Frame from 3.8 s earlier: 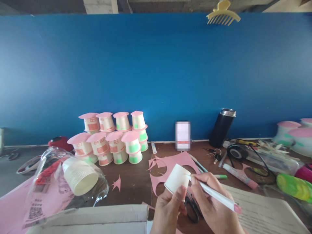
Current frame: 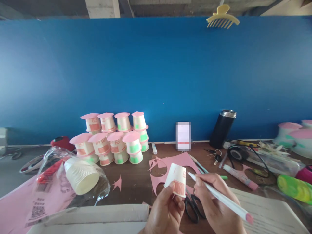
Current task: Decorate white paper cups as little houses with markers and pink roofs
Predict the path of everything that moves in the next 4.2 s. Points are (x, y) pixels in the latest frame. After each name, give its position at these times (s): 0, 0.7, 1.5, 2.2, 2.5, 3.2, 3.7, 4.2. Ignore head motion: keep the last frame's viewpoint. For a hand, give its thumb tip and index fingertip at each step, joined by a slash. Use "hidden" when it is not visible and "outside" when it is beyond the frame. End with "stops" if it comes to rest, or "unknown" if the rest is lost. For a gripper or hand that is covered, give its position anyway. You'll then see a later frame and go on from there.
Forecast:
white paper cup with pink door and window: (176, 179) (179, 183) stops
left hand: (172, 183)/(172, 186) (180, 184)/(179, 189) (183, 186)/(185, 193) (183, 186)/(184, 193) (182, 186)/(183, 192) (181, 186)/(180, 191) stops

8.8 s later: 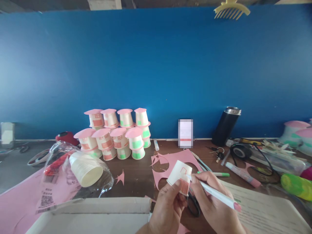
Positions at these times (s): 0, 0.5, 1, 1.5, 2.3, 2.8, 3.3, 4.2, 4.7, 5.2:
white marker with pink end: (216, 194) (216, 194) (225, 198) (219, 196) (216, 194) (216, 194) (216, 194) (215, 196) stops
left hand: (180, 179)/(183, 184) (180, 180)/(184, 187) (180, 179)/(182, 184) (180, 180)/(184, 189) (180, 180)/(184, 184) (180, 180)/(184, 185) (180, 179)/(184, 184) (182, 181)/(186, 191) (183, 182)/(188, 189) (180, 181)/(186, 186)
right hand: (193, 179)/(194, 183) (194, 181)/(195, 185) (200, 182)/(199, 181) (195, 181)/(195, 182) (193, 180)/(194, 183) stops

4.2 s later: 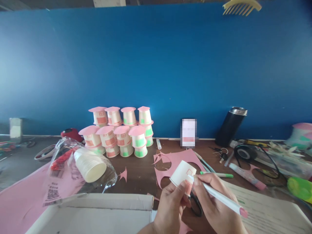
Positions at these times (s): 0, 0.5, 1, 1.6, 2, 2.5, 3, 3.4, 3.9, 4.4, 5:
left hand: (185, 180)/(189, 190) (186, 181)/(191, 188) (184, 180)/(189, 185) (183, 179)/(188, 186) (183, 178)/(187, 186) (182, 179)/(186, 188) (182, 179)/(185, 188) (181, 178)/(183, 182) (182, 177)/(184, 184) (184, 180)/(189, 183) (186, 179)/(190, 182)

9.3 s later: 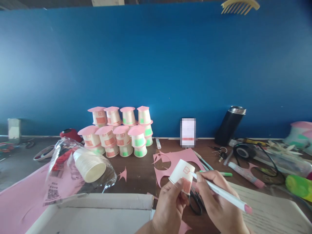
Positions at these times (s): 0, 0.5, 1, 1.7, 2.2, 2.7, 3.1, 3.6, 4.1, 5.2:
white marker with pink end: (223, 194) (225, 191) (224, 191) (224, 191) (223, 191) (222, 191) (222, 191) (220, 191) (219, 192) (204, 175)
left hand: (183, 178)/(185, 183) (183, 178)/(186, 182) (184, 178)/(188, 180) (184, 179)/(187, 187) (184, 179)/(188, 187) (184, 179)/(188, 186) (184, 179)/(189, 184) (184, 179)/(188, 187) (184, 179)/(188, 188) (180, 177)/(182, 176)
right hand: (198, 178)/(199, 180) (200, 177)/(200, 178) (200, 176)/(200, 178) (199, 176)/(200, 179) (198, 176)/(199, 180) (197, 177)/(199, 183) (197, 177)/(199, 183) (197, 177)/(198, 183) (195, 178)/(196, 182) (192, 172)/(194, 158)

